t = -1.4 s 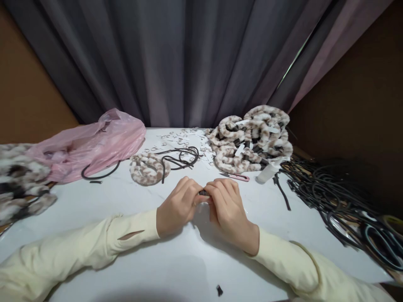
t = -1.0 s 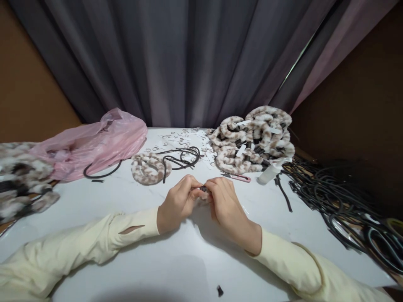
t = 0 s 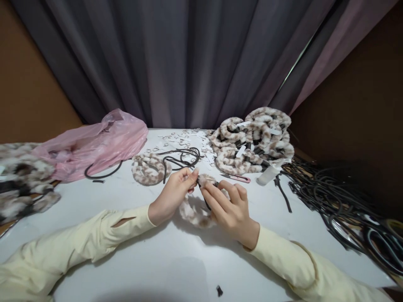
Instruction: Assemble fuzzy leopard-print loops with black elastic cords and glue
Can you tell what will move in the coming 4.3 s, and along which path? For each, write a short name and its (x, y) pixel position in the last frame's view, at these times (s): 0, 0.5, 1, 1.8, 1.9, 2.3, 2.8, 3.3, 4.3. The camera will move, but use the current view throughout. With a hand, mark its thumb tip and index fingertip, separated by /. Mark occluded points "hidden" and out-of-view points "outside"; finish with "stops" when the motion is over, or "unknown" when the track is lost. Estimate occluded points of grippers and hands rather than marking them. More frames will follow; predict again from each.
fuzzy leopard-print loop with black cord: (198, 204) (197, 203) (196, 210) (205, 225) (205, 226) (195, 199) (190, 193) (196, 190) (195, 202)
left hand: (200, 168)/(190, 183) (201, 174)/(192, 185) (200, 182)/(192, 191) (209, 195)/(198, 204) (210, 193)/(197, 202) (201, 173)/(190, 186) (196, 174)/(188, 176) (202, 175)/(196, 182) (200, 181)/(193, 187)
right hand: (210, 197)/(200, 190) (195, 195)/(204, 209) (207, 198)/(202, 201) (217, 192)/(203, 187) (217, 190)/(203, 185) (216, 195)/(201, 193) (201, 191)/(195, 178) (196, 189)/(197, 192) (212, 200)/(199, 201)

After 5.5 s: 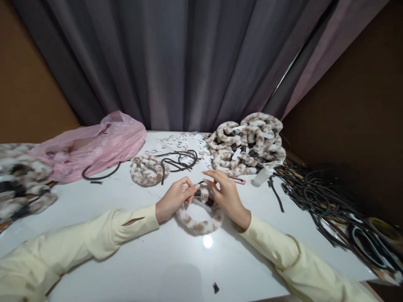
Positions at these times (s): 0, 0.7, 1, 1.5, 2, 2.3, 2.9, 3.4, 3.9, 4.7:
fuzzy leopard-print loop with black cord: (199, 211) (191, 193) (192, 193) (195, 206) (199, 215) (200, 220) (191, 204) stops
left hand: (201, 185)/(192, 191) (193, 177)/(188, 181) (195, 177)/(187, 184) (196, 185)/(191, 191) (199, 187)/(195, 195) (202, 190)/(194, 197) (195, 176)/(187, 184) stops
right hand: (207, 182)/(200, 179) (196, 194)/(193, 197) (192, 193)/(190, 200) (204, 210)/(195, 212) (212, 194)/(199, 194) (206, 190)/(197, 193) (203, 197)/(196, 189) (205, 195)/(197, 187) (204, 196)/(196, 188) (202, 200)/(193, 193)

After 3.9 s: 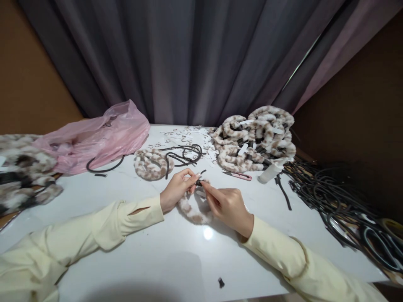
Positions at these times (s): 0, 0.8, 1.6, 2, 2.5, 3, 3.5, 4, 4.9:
fuzzy leopard-print loop with black cord: (196, 203) (195, 202) (195, 187) (196, 187) (195, 191) (198, 192) (197, 198) (200, 200) (198, 205)
left hand: (202, 174)/(195, 181) (201, 173)/(194, 181) (199, 173)/(194, 175) (201, 175)/(197, 175) (205, 169)/(197, 175) (203, 182)/(200, 190) (207, 179)/(202, 187) (206, 192)/(205, 196) (200, 221)/(199, 223)
right hand: (210, 192)/(201, 184) (208, 196)/(198, 189) (200, 190)/(196, 186) (202, 186)/(195, 186) (197, 183)/(195, 196) (201, 192)/(207, 207) (211, 189)/(213, 193) (208, 184)/(207, 189) (206, 211)/(207, 218)

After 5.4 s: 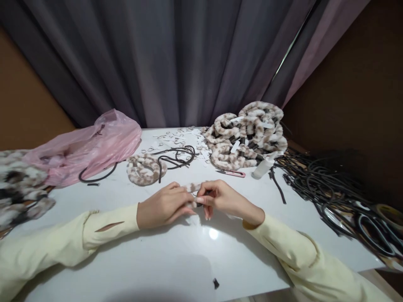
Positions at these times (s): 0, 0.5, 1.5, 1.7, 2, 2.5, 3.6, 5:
fuzzy leopard-print loop with black cord: (194, 196) (193, 192) (189, 197) (188, 196) (187, 197) (185, 199) (173, 202) (179, 195)
left hand: (193, 207)/(194, 205) (195, 193)/(200, 197) (193, 196)/(190, 199) (192, 196)/(189, 203) (191, 193)/(195, 202) (191, 197)/(194, 205) (187, 188)/(178, 195) (190, 203)/(190, 208)
right hand: (193, 198)/(201, 204) (202, 196)/(195, 196) (193, 198)/(192, 191) (194, 199)/(189, 194) (202, 194)/(191, 193) (204, 197)/(190, 193) (197, 198)/(189, 191) (207, 194)/(197, 202)

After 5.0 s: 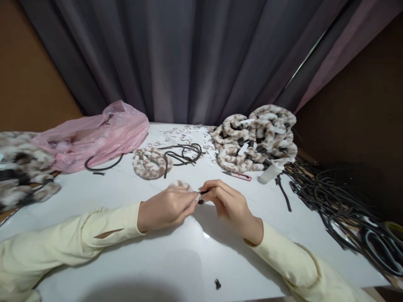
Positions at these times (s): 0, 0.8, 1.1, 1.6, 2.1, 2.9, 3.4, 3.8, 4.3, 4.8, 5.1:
fuzzy leopard-print loop with black cord: (186, 193) (190, 197) (187, 204) (190, 202) (189, 198) stops
translucent glue bottle: (269, 174) (269, 174) (269, 174) (269, 174) (269, 174) (269, 174) (269, 174) (269, 174) (264, 184) (239, 200) (235, 199)
left hand: (197, 202)/(195, 206) (200, 200)/(201, 193) (213, 198)/(204, 191) (212, 195)/(207, 199) (209, 182)/(207, 195) (210, 182)/(205, 196) (211, 186)/(202, 196) (211, 187)/(199, 193) (209, 186)/(198, 191) (211, 186)/(201, 193) (211, 187)/(201, 194)
right hand: (215, 194)/(205, 202) (208, 196)/(199, 193) (211, 199)/(202, 197) (213, 193)/(204, 193) (212, 187)/(212, 190) (209, 198)/(209, 205) (217, 204)/(208, 204) (265, 181)/(273, 190) (257, 188)/(258, 183) (231, 199)/(237, 201) (228, 198)/(233, 201)

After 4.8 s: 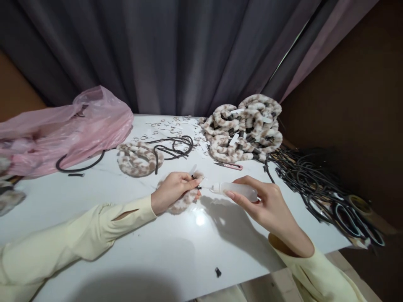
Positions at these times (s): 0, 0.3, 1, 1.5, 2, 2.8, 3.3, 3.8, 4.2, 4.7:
fuzzy leopard-print loop with black cord: (183, 194) (182, 194) (182, 194) (182, 194) (182, 193) (182, 193) (183, 193) (177, 183) (178, 178) (180, 177)
translucent glue bottle: (238, 191) (233, 191) (232, 191) (234, 190) (234, 192) (261, 158) stops
pink thread snips: (230, 165) (230, 165) (230, 165) (230, 165) (230, 165) (230, 165) (230, 165) (223, 162) (223, 159) (209, 172)
left hand: (207, 179)/(196, 186) (206, 179)/(196, 187) (205, 179)/(196, 187) (204, 178)/(196, 186) (205, 177)/(195, 185) (206, 176)/(194, 184) (207, 176)/(195, 184) (197, 163)/(190, 170) (196, 157)/(190, 163) (192, 156)/(191, 161)
right hand: (228, 190)/(233, 191) (225, 189)/(229, 191) (223, 189)/(228, 191) (226, 187)/(231, 190) (226, 189)/(233, 192) (250, 162)/(253, 158) (248, 175)/(243, 171) (228, 160)/(227, 165) (225, 161)/(216, 155) (207, 179)/(203, 175)

